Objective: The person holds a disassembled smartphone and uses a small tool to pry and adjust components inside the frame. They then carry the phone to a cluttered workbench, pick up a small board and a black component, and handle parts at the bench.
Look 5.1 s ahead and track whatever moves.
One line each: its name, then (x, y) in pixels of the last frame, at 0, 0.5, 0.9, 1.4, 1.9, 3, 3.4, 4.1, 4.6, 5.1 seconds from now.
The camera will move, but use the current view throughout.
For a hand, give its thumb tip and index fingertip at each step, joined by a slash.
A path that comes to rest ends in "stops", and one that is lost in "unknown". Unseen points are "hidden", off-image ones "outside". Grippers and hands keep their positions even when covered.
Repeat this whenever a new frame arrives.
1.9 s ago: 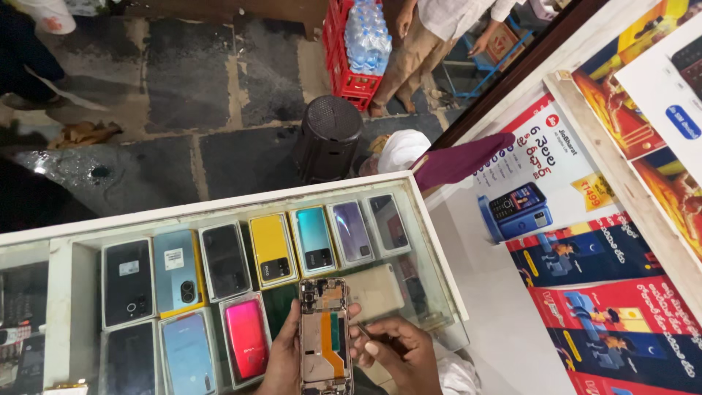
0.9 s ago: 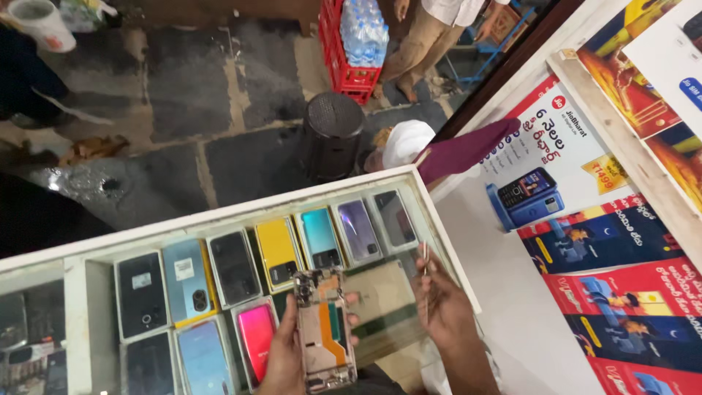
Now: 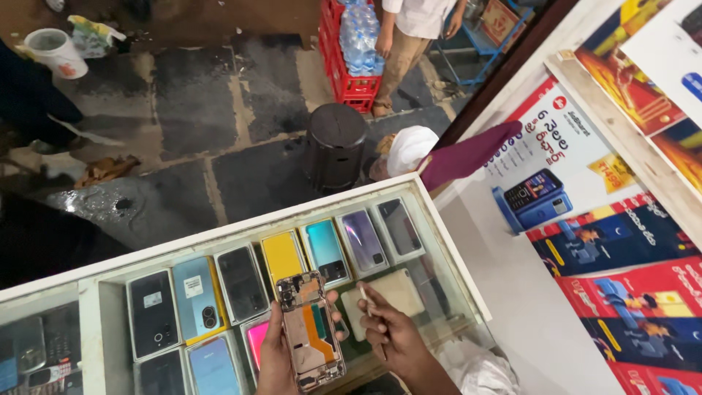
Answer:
disassembled smartphone with orange flex cable: (310, 331) (296, 341) (292, 390) (298, 388) (352, 381) (367, 394) outside outside outside (411, 391)
metal tweezers: (373, 319) (373, 327) (364, 351) (370, 324) (433, 312) (459, 300) (441, 326) (467, 345) (453, 373) (433, 372)
left hand: (276, 302)/(317, 289) (254, 318)/(297, 294) (247, 359)/(310, 336) (254, 369)/(299, 329) (308, 364)/(346, 326) (313, 365)/(367, 327) (347, 373)/(395, 340) outside/(422, 371) outside/(430, 379) (373, 381)/(417, 367)
right hand: (373, 307)/(361, 285) (376, 309)/(364, 286) (366, 328)/(348, 308) (373, 318)/(358, 294) (424, 304)/(427, 288) (465, 287)/(431, 270) (445, 321)/(435, 308) (469, 337)/(462, 290) (456, 377)/(450, 368) (430, 374)/(419, 375)

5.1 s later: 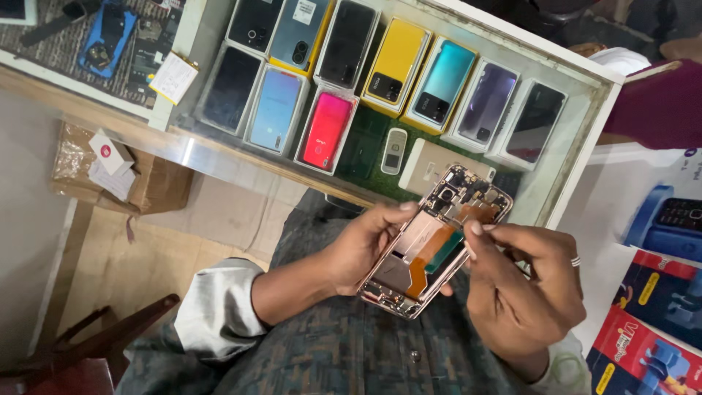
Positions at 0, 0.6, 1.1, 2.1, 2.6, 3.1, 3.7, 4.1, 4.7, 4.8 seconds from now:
disassembled smartphone with orange flex cable: (434, 240) (432, 240) (428, 233) (403, 219) (400, 223) (398, 238) (403, 232) (399, 229) (377, 231) (376, 232)
metal tweezers: (485, 236) (474, 221) (460, 237) (422, 221) (414, 225) (411, 242) (419, 230) (415, 228) (392, 232) (389, 232)
left hand: (409, 203)/(456, 229) (412, 199)/(455, 240) (401, 199)/(441, 216) (362, 169)/(434, 147) (354, 173)/(422, 139) (356, 190)/(422, 164) (371, 178)/(432, 156) (368, 175)/(429, 159) (340, 182)/(401, 161) (343, 180)/(412, 172)
right hand: (476, 238)/(472, 224) (454, 231)/(452, 214) (442, 229)/(437, 214) (404, 217)/(402, 207) (400, 218)/(387, 207) (394, 229)/(385, 220) (406, 236)/(393, 211) (412, 230)/(392, 207) (386, 233)/(367, 217) (381, 237)/(363, 220)

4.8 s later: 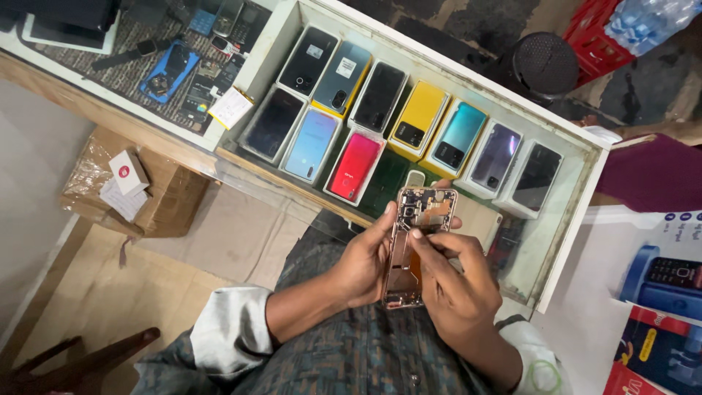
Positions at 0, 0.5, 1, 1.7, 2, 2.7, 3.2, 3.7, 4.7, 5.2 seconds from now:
disassembled smartphone with orange flex cable: (417, 247) (390, 241) (334, 234) (330, 240) (345, 239) (367, 231) (374, 230) (377, 230) (374, 238) (377, 243)
metal tweezers: (433, 244) (403, 237) (347, 224) (347, 233) (353, 231) (375, 222) (390, 216) (390, 233) (385, 240) (392, 247)
left hand: (393, 197)/(449, 197) (363, 195)/(414, 189) (312, 186)/(361, 177) (312, 191)/(363, 185) (325, 195)/(375, 196) (351, 178)/(400, 200) (362, 178)/(406, 202) (361, 177)/(417, 201) (356, 188)/(408, 213) (364, 189)/(411, 217)
right hand: (423, 251)/(414, 230) (401, 244)/(384, 219) (343, 239)/(329, 209) (344, 244)/(329, 216) (343, 243)/(337, 218) (376, 233)/(369, 201) (389, 229)/(382, 201) (384, 236)/(395, 219) (378, 240)/(390, 227) (387, 248)/(398, 237)

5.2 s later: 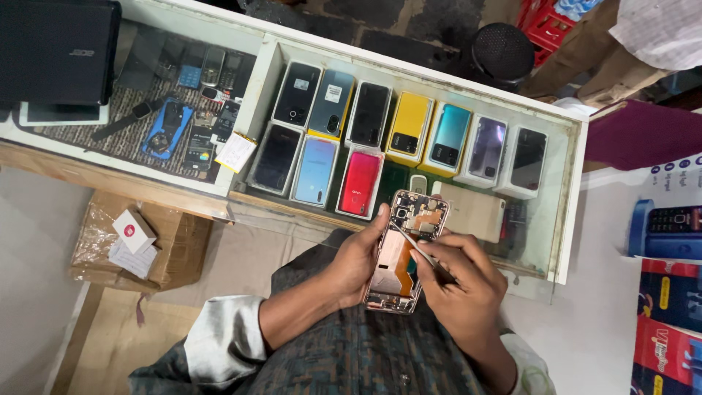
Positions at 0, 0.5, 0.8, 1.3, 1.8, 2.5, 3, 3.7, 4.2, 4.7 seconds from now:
right hand: (418, 254)/(427, 242) (426, 255)/(428, 239) (427, 254)/(434, 242) (431, 254)/(430, 240) (425, 265)/(432, 245) (422, 247)/(425, 235) (423, 249)/(427, 237) (422, 258)/(433, 243) (431, 265)/(431, 248) (419, 261)/(415, 242)

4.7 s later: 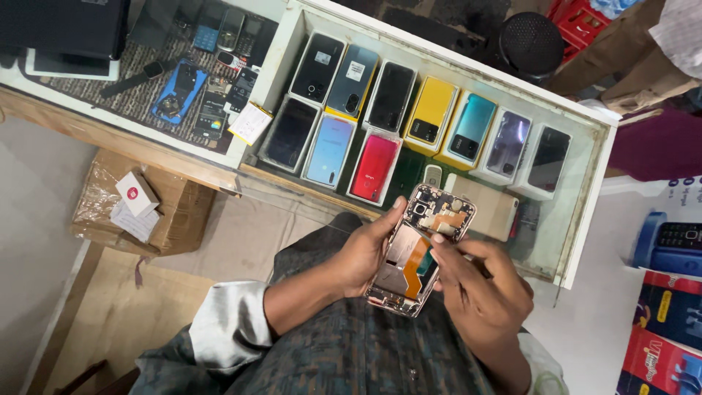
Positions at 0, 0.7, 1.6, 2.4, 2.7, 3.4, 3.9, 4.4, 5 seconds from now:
disassembled smartphone with orange flex cable: (419, 250) (421, 243) (418, 238) (409, 245) (404, 244) (386, 240) (329, 210) (327, 184) (351, 183)
metal tweezers: (444, 245) (447, 236) (447, 226) (436, 234) (430, 232) (409, 230) (370, 221) (464, 189) (382, 184)
left hand: (398, 199)/(444, 222) (402, 191)/(444, 213) (407, 189)/(448, 213) (397, 194)/(443, 213) (391, 196)/(429, 215) (370, 192)/(409, 212) (331, 184)/(355, 183) (329, 168)/(307, 116) (356, 162)/(359, 166)
right hand: (438, 255)/(437, 236) (438, 245)/(439, 223) (450, 240)/(440, 215) (432, 248)/(428, 225) (425, 247)/(419, 221) (407, 242)/(394, 216) (381, 241)/(366, 216) (454, 175)/(459, 159) (379, 185)/(378, 185)

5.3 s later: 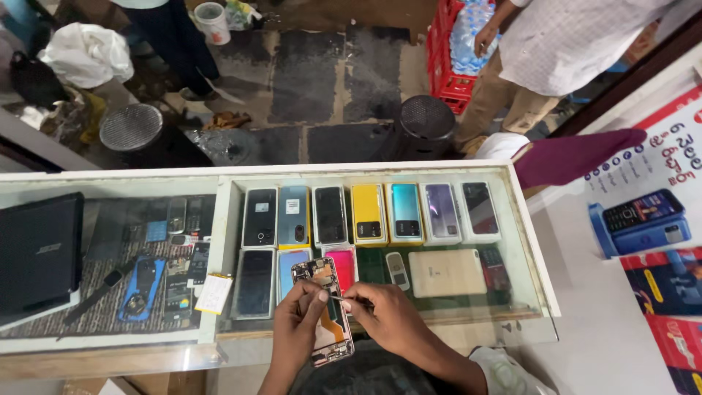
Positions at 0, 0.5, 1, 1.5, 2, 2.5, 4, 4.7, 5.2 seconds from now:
disassembled smartphone with orange flex cable: (324, 312) (329, 313) (315, 303) (330, 313) (335, 306) (310, 300) (325, 316) (299, 313) (351, 326)
metal tweezers: (352, 300) (354, 304) (379, 279) (364, 305) (369, 296) (378, 293) (399, 297) (433, 281) (399, 288)
left hand: (325, 296)/(324, 301) (331, 298)/(330, 301) (314, 282)/(319, 284) (334, 295)/(334, 294) (341, 290)/(341, 294) (306, 285)/(308, 289) (332, 304)/(334, 298) (298, 302)/(272, 261) (353, 321)/(313, 253)
right hand: (343, 303)/(347, 302) (354, 309)/(358, 307) (374, 285)/(378, 275) (360, 310)/(358, 307) (368, 302)/(365, 302) (371, 296)/(369, 295) (420, 288)/(420, 271) (411, 271)/(402, 252) (361, 273)/(352, 270)

